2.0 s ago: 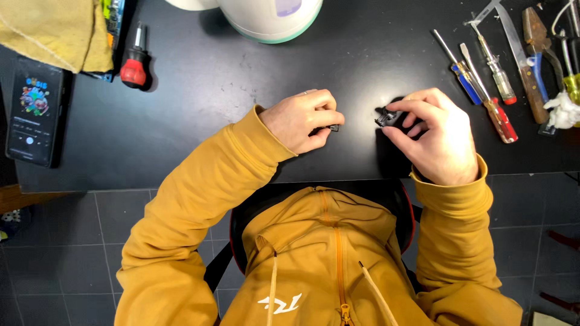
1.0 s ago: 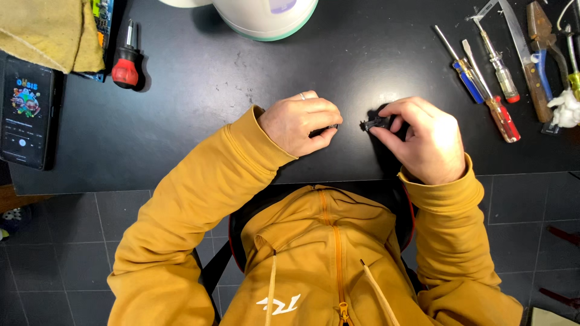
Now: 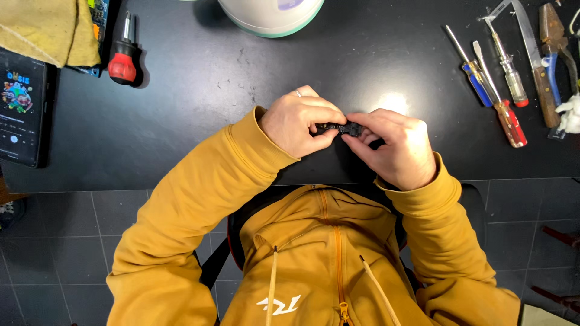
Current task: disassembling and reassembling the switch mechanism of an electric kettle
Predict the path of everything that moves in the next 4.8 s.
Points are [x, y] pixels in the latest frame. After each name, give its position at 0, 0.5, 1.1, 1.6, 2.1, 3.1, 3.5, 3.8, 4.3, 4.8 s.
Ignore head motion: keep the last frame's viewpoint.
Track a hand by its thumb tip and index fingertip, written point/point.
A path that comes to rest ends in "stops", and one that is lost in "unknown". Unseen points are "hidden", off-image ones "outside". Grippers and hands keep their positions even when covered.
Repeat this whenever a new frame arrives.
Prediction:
black plastic switch rocker lever: [351, 129] [348, 127] [346, 127] [342, 127] [342, 126] [338, 126] [337, 127] [337, 126] [334, 125] [330, 122]
left hand: [336, 130]/[346, 122] [335, 132]/[344, 124] [334, 133]/[339, 122] [334, 132]/[335, 121] [334, 134]/[334, 123] [333, 133]/[337, 121] [336, 132]/[338, 120] [336, 129]/[338, 121] [336, 129]/[336, 119] [333, 127]/[332, 117]
right hand: [350, 134]/[347, 116] [347, 136]/[349, 113] [346, 132]/[349, 114] [343, 131]/[345, 117] [345, 129]/[345, 117] [340, 127]/[342, 117] [337, 126]/[338, 118] [338, 126]/[338, 117] [337, 124]/[336, 116] [333, 124]/[329, 112]

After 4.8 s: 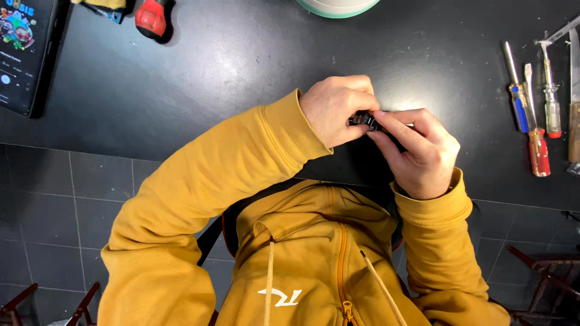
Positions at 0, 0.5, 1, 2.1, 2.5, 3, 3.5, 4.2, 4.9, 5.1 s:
black switch body with metal contacts: [359, 119] [358, 117] [364, 118] [383, 125] [385, 125] [392, 134] [393, 132] [392, 122] [390, 117] [390, 116]
black plastic switch rocker lever: [372, 123] [368, 120] hidden [394, 126] [397, 127] [399, 135] [400, 130] [400, 119] [403, 116] [402, 115]
left hand: [367, 127]/[370, 117] [359, 122]/[371, 114] [361, 121]/[369, 112] [384, 137]/[390, 107] [384, 139]/[391, 110] [387, 130]/[387, 117] [385, 134]/[389, 119] [388, 126]/[393, 111] [391, 123]/[402, 104] [393, 126]/[404, 104]
right hand: [374, 126]/[376, 112] [374, 122]/[374, 110] [374, 122]/[371, 123] [393, 126]/[397, 117] [394, 126]/[398, 114] [389, 131]/[403, 121] [393, 134]/[415, 115] [386, 134]/[405, 109] [387, 126]/[399, 104] [390, 124]/[398, 105]

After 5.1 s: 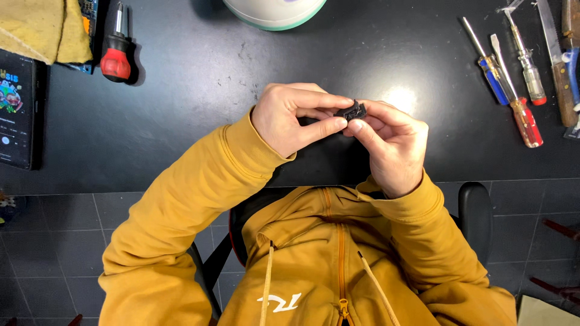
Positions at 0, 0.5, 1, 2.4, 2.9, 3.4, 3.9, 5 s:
black switch body with metal contacts: [348, 113] [346, 113] [346, 117] [346, 120] [348, 121] [345, 124] [351, 124] [357, 133]
black plastic switch rocker lever: [359, 110] [357, 108] [357, 112] [359, 115] [362, 116] [356, 119] [362, 119] [365, 133]
left hand: [347, 123]/[353, 100] [346, 125]/[350, 97] [343, 128]/[349, 102] [345, 128]/[352, 107] [346, 126]/[357, 109] [344, 128]/[353, 116] [351, 129]/[358, 115] [351, 131]/[359, 103]
right hand: [352, 120]/[358, 100] [350, 118]/[356, 96] [348, 122]/[356, 99] [352, 124]/[361, 104] [353, 125]/[363, 106] [349, 129]/[356, 106] [352, 128]/[361, 110] [350, 146]/[368, 119]

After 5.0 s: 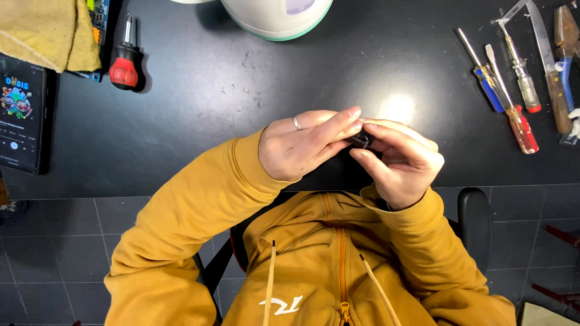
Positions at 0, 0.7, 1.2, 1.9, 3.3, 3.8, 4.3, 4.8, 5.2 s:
black switch body with metal contacts: [358, 139] [361, 141] [360, 143] [360, 129] [350, 137] [352, 128] [357, 123] [355, 128] [353, 128]
black plastic switch rocker lever: [365, 139] [369, 143] [367, 148] [366, 121] [362, 137] [359, 133] [362, 120] [360, 123] [358, 123]
left hand: [352, 138]/[360, 111] [356, 137]/[367, 110] [358, 143]/[362, 131] [354, 132]/[362, 119] [353, 141]/[360, 125] [354, 132]/[362, 105] [363, 134]/[364, 106] [362, 139]/[366, 106] [360, 138]/[363, 108]
right hand: [351, 152]/[369, 126] [359, 148]/[373, 129] [356, 153]/[371, 139] [355, 138]/[372, 117] [353, 145]/[370, 126] [358, 136]/[361, 125] [355, 132]/[362, 117] [354, 133]/[362, 116] [352, 136]/[363, 120]

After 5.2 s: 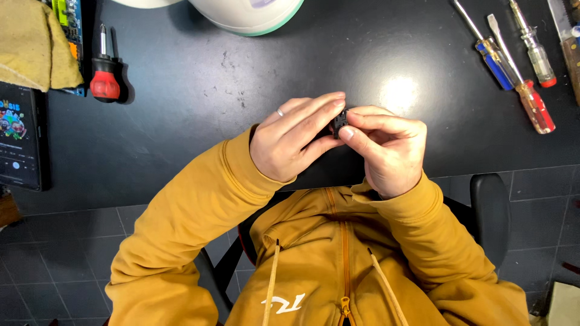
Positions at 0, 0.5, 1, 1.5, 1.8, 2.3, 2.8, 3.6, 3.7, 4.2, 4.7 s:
left hand: [345, 136]/[343, 104] [344, 136]/[344, 105] [344, 139]/[344, 105] [344, 141]/[345, 107] [344, 140]/[344, 108] [347, 140]/[344, 106] [346, 134]/[341, 104] [348, 140]/[349, 105] [351, 142]/[351, 106] [349, 144]/[350, 107] [340, 131]/[338, 92]

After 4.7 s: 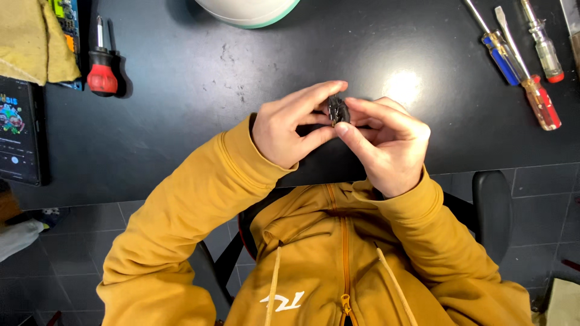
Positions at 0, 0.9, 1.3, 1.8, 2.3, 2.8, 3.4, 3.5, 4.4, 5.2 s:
black switch body with metal contacts: [334, 110] [333, 118] [332, 119] [333, 117] [337, 119] [335, 121] [334, 123] [334, 123] [341, 123] [347, 122]
black plastic switch rocker lever: [343, 111] [368, 119] [369, 120] [363, 124] [350, 121] [350, 121] [350, 121] [350, 121] hidden hidden
left hand: [341, 125]/[339, 85] [337, 134]/[336, 106] [336, 134]/[337, 106] [336, 132]/[339, 104] [337, 134]/[343, 106] [339, 136]/[343, 110] [339, 137]/[341, 112] [338, 136]/[341, 111] [340, 135]/[350, 89] [342, 131]/[359, 105]
right hand: [339, 125]/[352, 95] [385, 106]/[388, 105] [395, 108]/[391, 104] [386, 122]/[380, 122] [387, 119]/[384, 114] [348, 121]/[345, 115] [352, 120]/[345, 124] [351, 122]/[343, 127] [362, 112]/[358, 116] [359, 114]/[359, 116]

